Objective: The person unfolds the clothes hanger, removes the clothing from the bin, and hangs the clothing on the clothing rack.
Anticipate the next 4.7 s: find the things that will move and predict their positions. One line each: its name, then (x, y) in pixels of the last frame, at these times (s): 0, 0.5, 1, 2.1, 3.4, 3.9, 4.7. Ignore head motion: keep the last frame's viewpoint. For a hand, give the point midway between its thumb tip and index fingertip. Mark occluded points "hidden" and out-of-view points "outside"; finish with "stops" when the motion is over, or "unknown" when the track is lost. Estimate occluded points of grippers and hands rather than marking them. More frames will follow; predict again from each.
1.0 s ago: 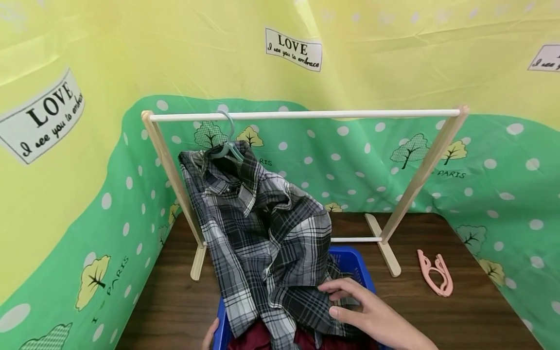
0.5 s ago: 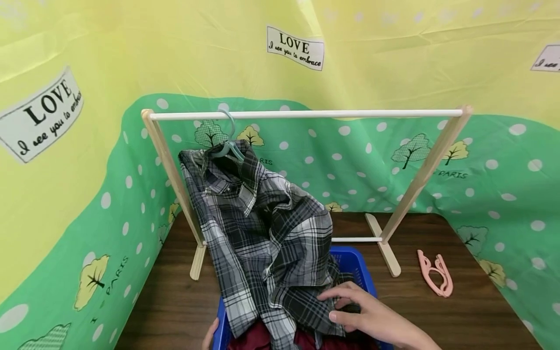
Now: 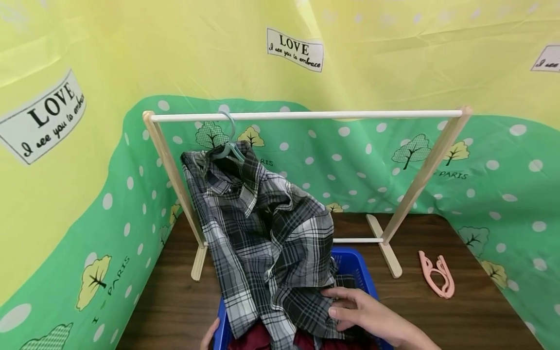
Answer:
black and white plaid shirt on a teal hanger: (263, 239) (263, 239) (263, 239) (263, 233) (264, 235) (259, 224) (234, 197)
left hand: (232, 336) (245, 316) (253, 300) (283, 284) (279, 275) (261, 255) (235, 215)
right hand: (335, 303) (344, 285) (340, 279) (320, 264) (374, 295) (379, 305) (380, 305)

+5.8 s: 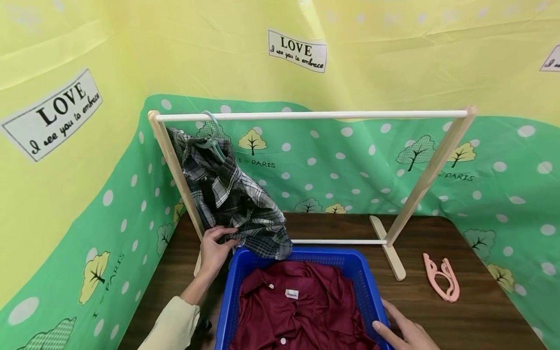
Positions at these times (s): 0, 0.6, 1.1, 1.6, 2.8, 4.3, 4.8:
left hand: (245, 237) (249, 247) (279, 266) (281, 256) (256, 261) (236, 299) (235, 298)

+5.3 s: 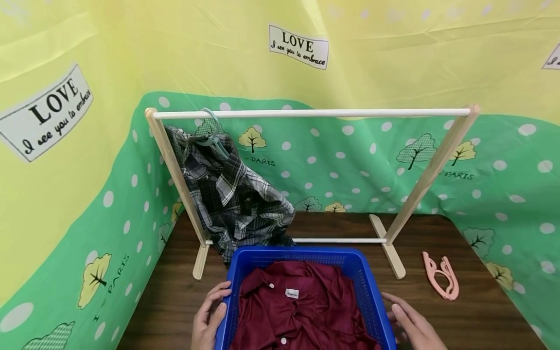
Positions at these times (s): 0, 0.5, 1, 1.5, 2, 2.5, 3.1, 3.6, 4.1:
right hand: (398, 304) (429, 283) (452, 274) (457, 272) (467, 271) (469, 277) (467, 283) unknown

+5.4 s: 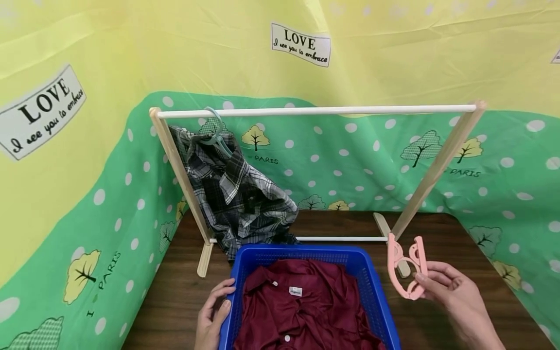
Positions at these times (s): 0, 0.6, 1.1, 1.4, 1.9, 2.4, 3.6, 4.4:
pink folding clothes hanger: (407, 270) (377, 281) (363, 288) (355, 290) (336, 300) (325, 303) (322, 302) (322, 286)
left hand: (239, 297) (240, 296) (259, 289) (283, 298) (312, 282) (322, 278) (294, 271) (284, 282)
right hand: (428, 272) (400, 280) (385, 285) (378, 288) (361, 301) (347, 303) (370, 278) (383, 274)

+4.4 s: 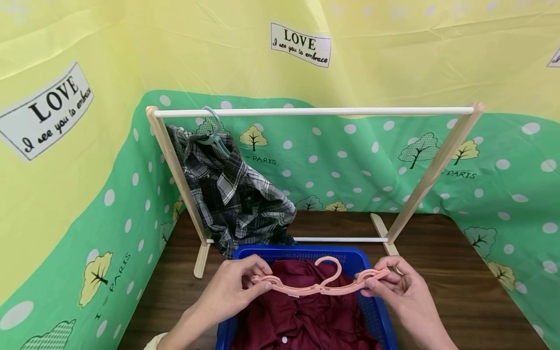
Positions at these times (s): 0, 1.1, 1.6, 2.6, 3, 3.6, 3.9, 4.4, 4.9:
pink folding clothes hanger: (320, 288) (312, 270) (318, 277) (317, 274) (325, 284) (320, 279) (308, 273) (296, 263) (293, 257)
left hand: (282, 283) (289, 285) (294, 289) (294, 287) (299, 294) (292, 289) (282, 282) (271, 273) (270, 270)
right hand: (381, 276) (370, 292) (366, 287) (376, 277) (361, 277) (376, 279) (394, 274) (404, 278) (399, 284)

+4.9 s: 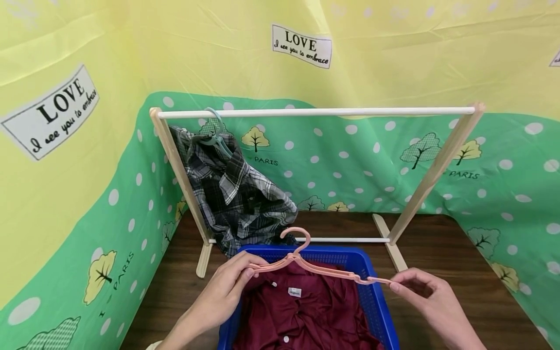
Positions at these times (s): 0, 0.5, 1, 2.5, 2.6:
pink folding clothes hanger: (294, 257) (303, 265) (320, 278) (327, 277) (325, 279)
left hand: (271, 269) (280, 277) (295, 286) (281, 268) (285, 264)
right hand: (400, 284) (393, 276) (362, 292) (366, 297) (366, 298)

